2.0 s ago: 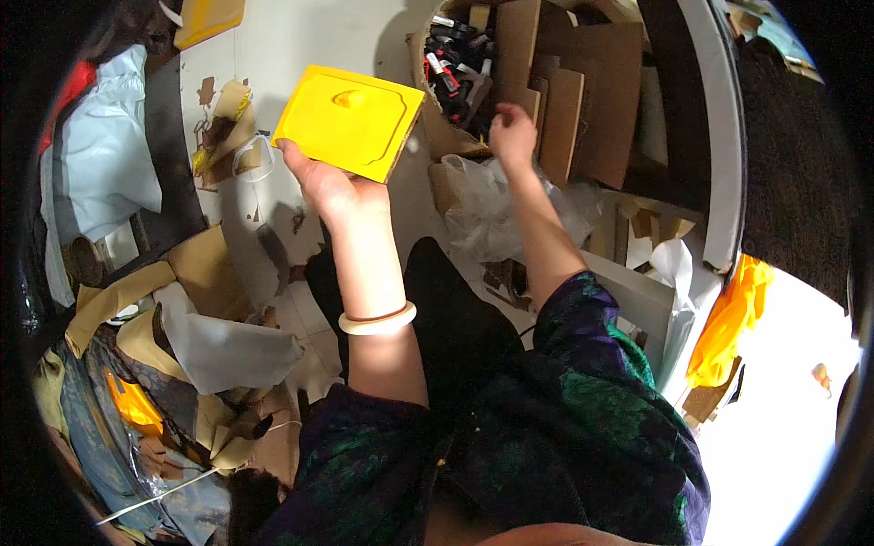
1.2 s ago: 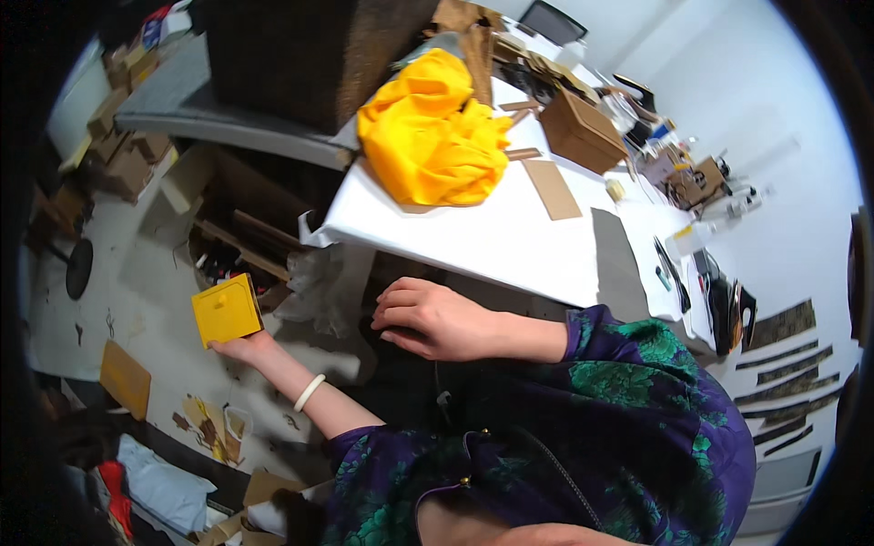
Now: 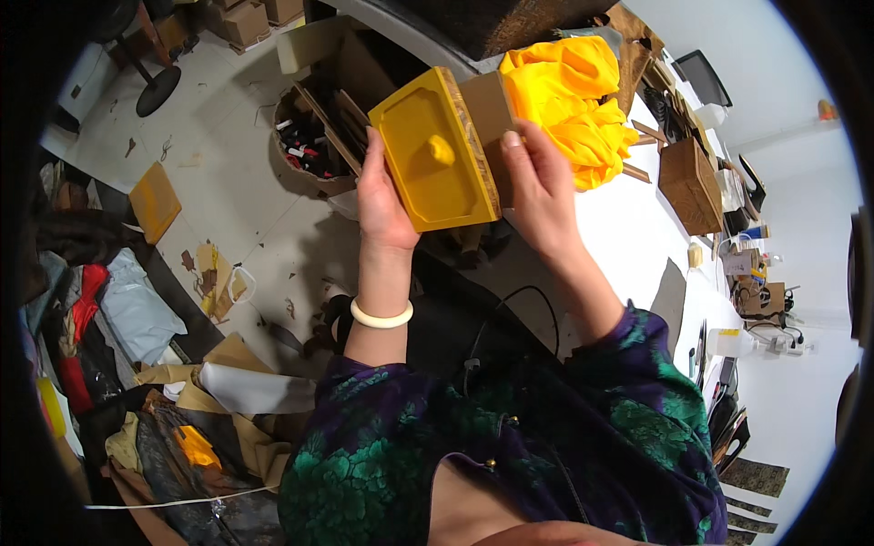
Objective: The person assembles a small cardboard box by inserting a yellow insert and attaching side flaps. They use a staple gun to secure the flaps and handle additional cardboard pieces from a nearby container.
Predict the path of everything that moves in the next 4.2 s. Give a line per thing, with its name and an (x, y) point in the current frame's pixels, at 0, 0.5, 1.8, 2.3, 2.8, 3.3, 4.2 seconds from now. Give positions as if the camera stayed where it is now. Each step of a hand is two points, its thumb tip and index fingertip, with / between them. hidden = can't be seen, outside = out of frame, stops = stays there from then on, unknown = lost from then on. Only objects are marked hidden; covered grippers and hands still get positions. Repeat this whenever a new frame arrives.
yellow box lid with knob: (434, 150) (396, 143) (258, 214) (245, 231) (248, 226) (223, 219) (257, 204)
small rectangular cardboard sheet: (489, 120) (487, 133) (609, 225) stops
large cardboard sheet: hidden hidden hidden (322, 119) (320, 100) (257, 144) (283, 175)
left hand: (367, 132)/(408, 110) (318, 145)/(350, 116) (229, 239)/(237, 215) (220, 247)/(229, 228) (217, 241)/(227, 221) (196, 234)/(202, 203) (219, 205)/(223, 199)
right hand: (507, 136)/(500, 132) (539, 129)/(520, 128) (389, 215)/(371, 197) (331, 133)/(343, 122) (329, 106)/(334, 111) (298, 143)/(288, 140) (310, 168)/(306, 158)

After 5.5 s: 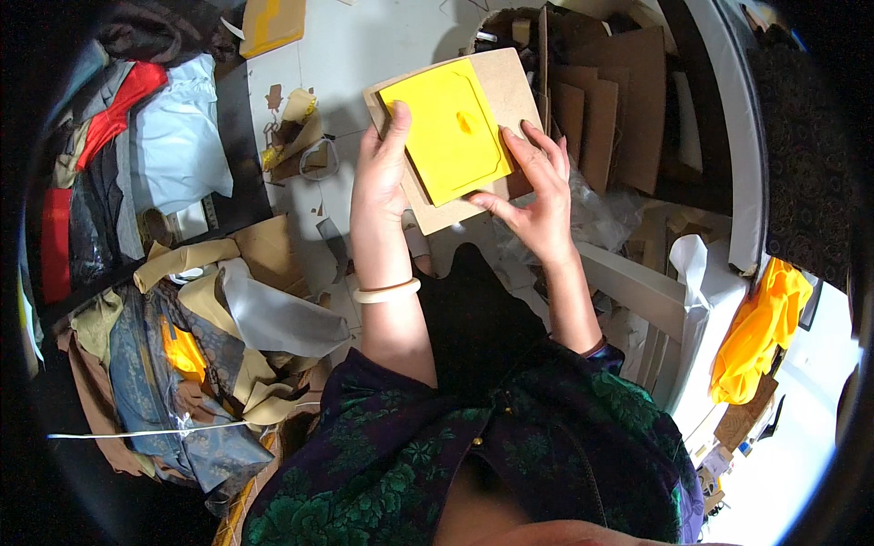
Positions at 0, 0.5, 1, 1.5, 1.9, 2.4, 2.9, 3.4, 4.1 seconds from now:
yellow box lid with knob: (447, 131) (447, 126) (385, 132) (391, 124) (396, 124) (397, 123) (414, 120) (437, 122) (421, 123)
large cardboard sheet: (503, 109) (511, 105) (495, 94) (604, 84) hidden hidden hidden hidden hidden
long rectangular cardboard piece: hidden hidden hidden hidden hidden (571, 100) (558, 83) (474, 105) (474, 130)
left hand: (402, 100)/(409, 101) (393, 98)/(402, 104) (341, 107)/(372, 84) (331, 111)/(358, 95) (331, 112)/(360, 93) (330, 112)/(363, 91) (341, 105)/(377, 86) (361, 99)/(404, 84) (344, 104)/(381, 91)
right hand: (476, 199)/(508, 131) (439, 213)/(517, 127) (531, 129)/(536, 117) (620, 104)/(632, 93) (538, 118)/(548, 114) (560, 126)/(567, 124) (567, 129)/(569, 124) (515, 160)/(498, 143) (509, 160)/(494, 151)

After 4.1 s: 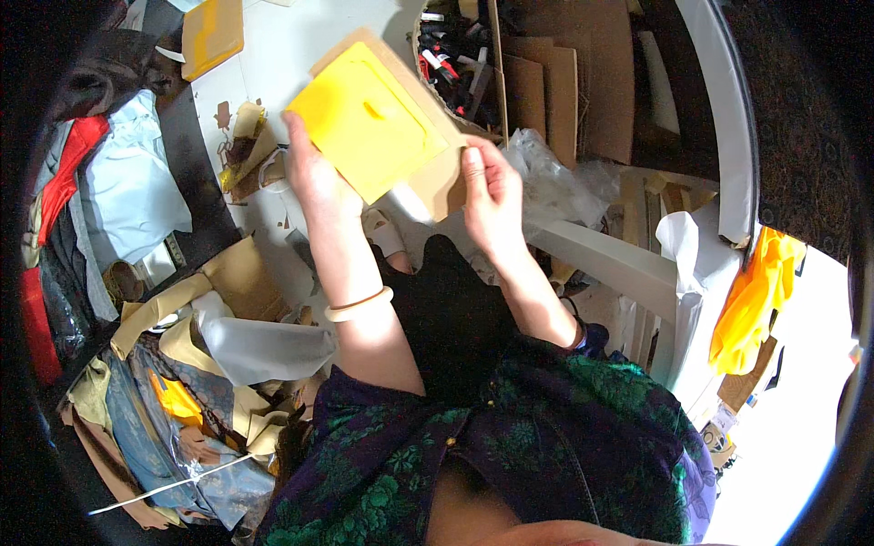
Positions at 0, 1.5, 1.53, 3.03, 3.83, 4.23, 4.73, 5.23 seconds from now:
yellow box lid with knob: (366, 123) (338, 131) (343, 127) (336, 124) (379, 124) (383, 123) (394, 121) (366, 111)
wide cardboard backing sheet: hidden hidden hidden (501, 72) (457, 106) (449, 118) (452, 124) (422, 144)
notched cardboard strip: hidden hidden hidden (518, 60) (491, 57) (464, 67) (460, 68) (514, 54)
left hand: (280, 119)/(319, 96) (260, 138)/(287, 106) (266, 131)/(295, 100) (252, 137)/(288, 106) (305, 103)/(337, 91) (322, 97)/(344, 89) (317, 105)/(306, 102) (319, 106)/(326, 98)
right hand: (466, 150)/(450, 142) (484, 109)/(488, 105) (495, 105)/(500, 101) (511, 92)/(510, 82) (495, 91)/(491, 103) (469, 105)/(465, 118) (466, 107)/(460, 116) (502, 83)/(516, 67)

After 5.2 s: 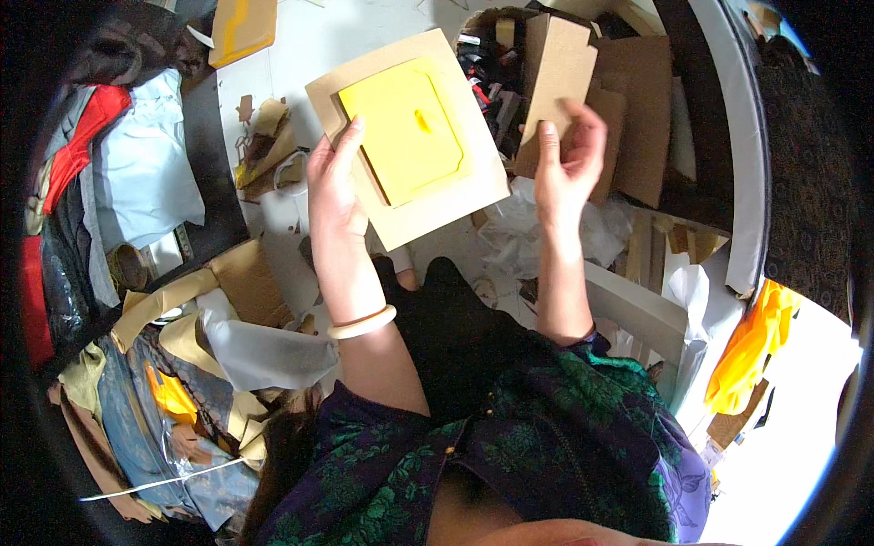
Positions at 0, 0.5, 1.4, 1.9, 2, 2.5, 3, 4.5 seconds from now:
yellow box lid with knob: (406, 130) (392, 137) (431, 93) (426, 96) (429, 99) (429, 93) (425, 98) (341, 101)
wide cardboard backing sheet: (457, 171) (414, 213) (478, 104) (474, 106) (477, 105) (475, 103) (473, 104) (403, 125)
notched cardboard strip: (557, 93) (425, 104) (397, 123) (390, 135) (392, 134) (393, 126) (388, 129) (323, 141)
left hand: (359, 118)/(365, 110) (369, 116)/(367, 98) (395, 114)/(378, 105) (382, 113)/(373, 106) (384, 114)/(375, 107) (401, 118)/(386, 103) (404, 123)/(386, 106) (319, 120)/(315, 118)
right hand: (542, 120)/(557, 106) (430, 166)/(479, 102) (401, 173)/(438, 120) (403, 202)/(439, 142) (405, 196)/(440, 138) (411, 187)/(442, 132) (410, 189)/(437, 134) (503, 76)/(500, 61)

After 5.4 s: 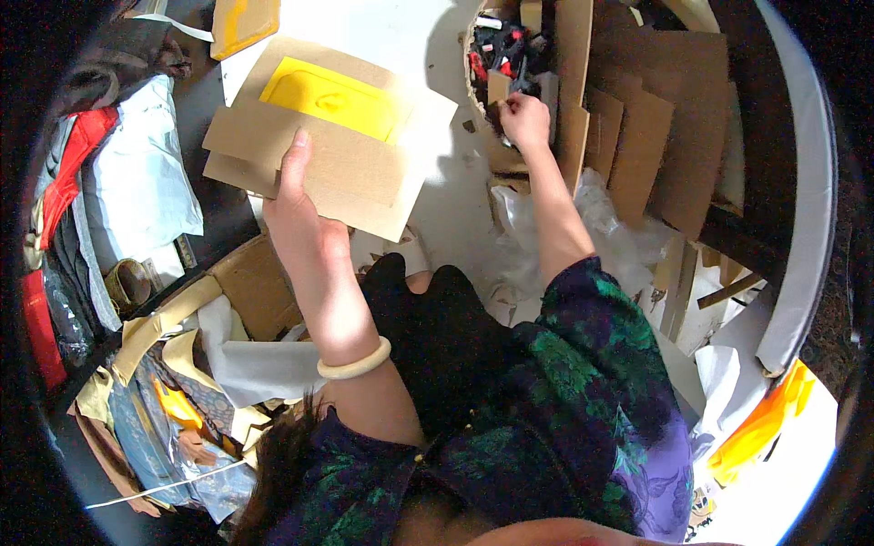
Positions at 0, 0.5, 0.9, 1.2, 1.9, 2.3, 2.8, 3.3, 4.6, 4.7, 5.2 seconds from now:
yellow box lid with knob: (330, 101) (405, 123) (431, 124) (433, 126) (431, 128) (433, 128) (438, 132) (456, 147) (468, 161) (469, 156) (453, 153)
wide cardboard backing sheet: (376, 89) (444, 205) (454, 221) (456, 221) (453, 223) (455, 223) (456, 232) (459, 251) (462, 265) stops
notched cardboard strip: (307, 157) (356, 136) (375, 139) (375, 136) (375, 140) (377, 140) (378, 142) (404, 147) (414, 155) (412, 156) (402, 157)
narrow cardboard strip: (498, 98) (522, 96) (468, 112) (465, 117) (465, 120) (466, 119) (473, 124) (501, 145) (511, 158) (511, 155) (498, 156)
left hand: (305, 138)/(296, 130) (356, 141)/(354, 117) (378, 137)/(380, 113) (379, 138)/(383, 114) (382, 142)/(385, 118) (382, 140)/(383, 116) (386, 145)/(387, 120) (409, 159)/(407, 127) (421, 163)/(419, 136) (421, 160)/(421, 135) (408, 153)/(405, 125)
right hand: (501, 102)/(510, 101) (528, 56)/(518, 42) (456, 82)/(465, 53) (454, 84)/(469, 55) (451, 91)/(465, 62) (448, 96)/(467, 58) (460, 98)/(496, 44) (471, 123)/(499, 61) (486, 136)/(515, 61) (485, 132)/(513, 58) (488, 84)/(486, 56)

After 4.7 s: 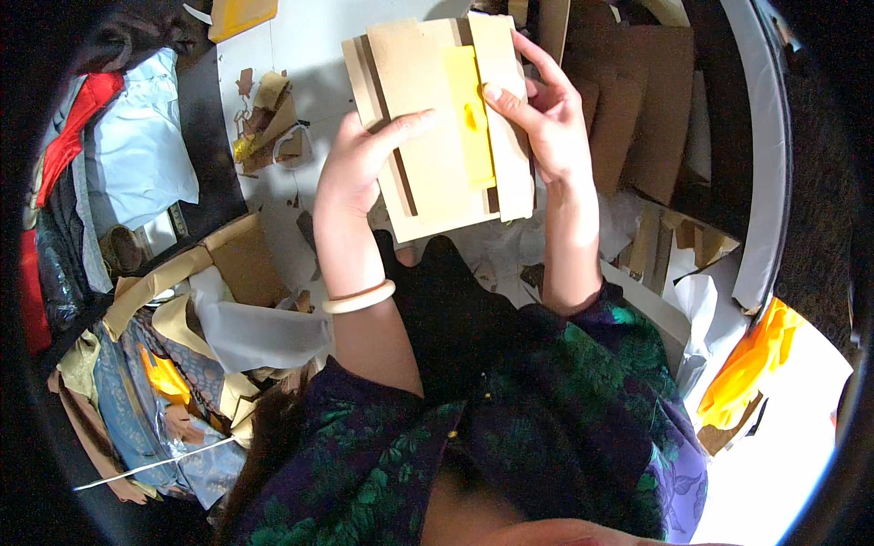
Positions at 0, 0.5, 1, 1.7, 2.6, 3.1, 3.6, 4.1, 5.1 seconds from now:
yellow box lid with knob: (467, 117) (453, 114) (453, 112) (452, 110) (445, 118) (379, 133) (351, 129) (381, 110) (389, 102)
wide cardboard backing sheet: (462, 210) (456, 209) (459, 207) (460, 204) (455, 208) (390, 222) (374, 220) (406, 205) (421, 193)
notched cardboard strip: (418, 116) (408, 118) (404, 116) (397, 115) (391, 122) (322, 146) (305, 134) (329, 126) (334, 119)
narrow cardboard strip: (503, 117) (492, 117) (492, 116) (495, 113) (486, 121) (424, 131) (398, 123) (429, 108) (442, 95)
small open box frame: hidden hidden hidden hidden hidden (534, 96) (534, 96) (526, 65) (493, 6)
left hand: (428, 117)/(424, 101) (417, 111)/(410, 93) (413, 109)/(408, 94) (407, 112)/(406, 92) (403, 119)/(400, 101) (336, 144)/(335, 116) (310, 130)/(321, 117) (329, 120)/(331, 104) (340, 125)/(334, 99)
right hand: (483, 95)/(505, 41) (488, 56)/(484, 38) (468, 87)/(488, 33) (474, 79)/(483, 47) (470, 91)/(474, 61) (403, 108)/(425, 65) (486, 88)/(491, 77) (502, 70)/(515, 71) (492, 124)/(494, 119)

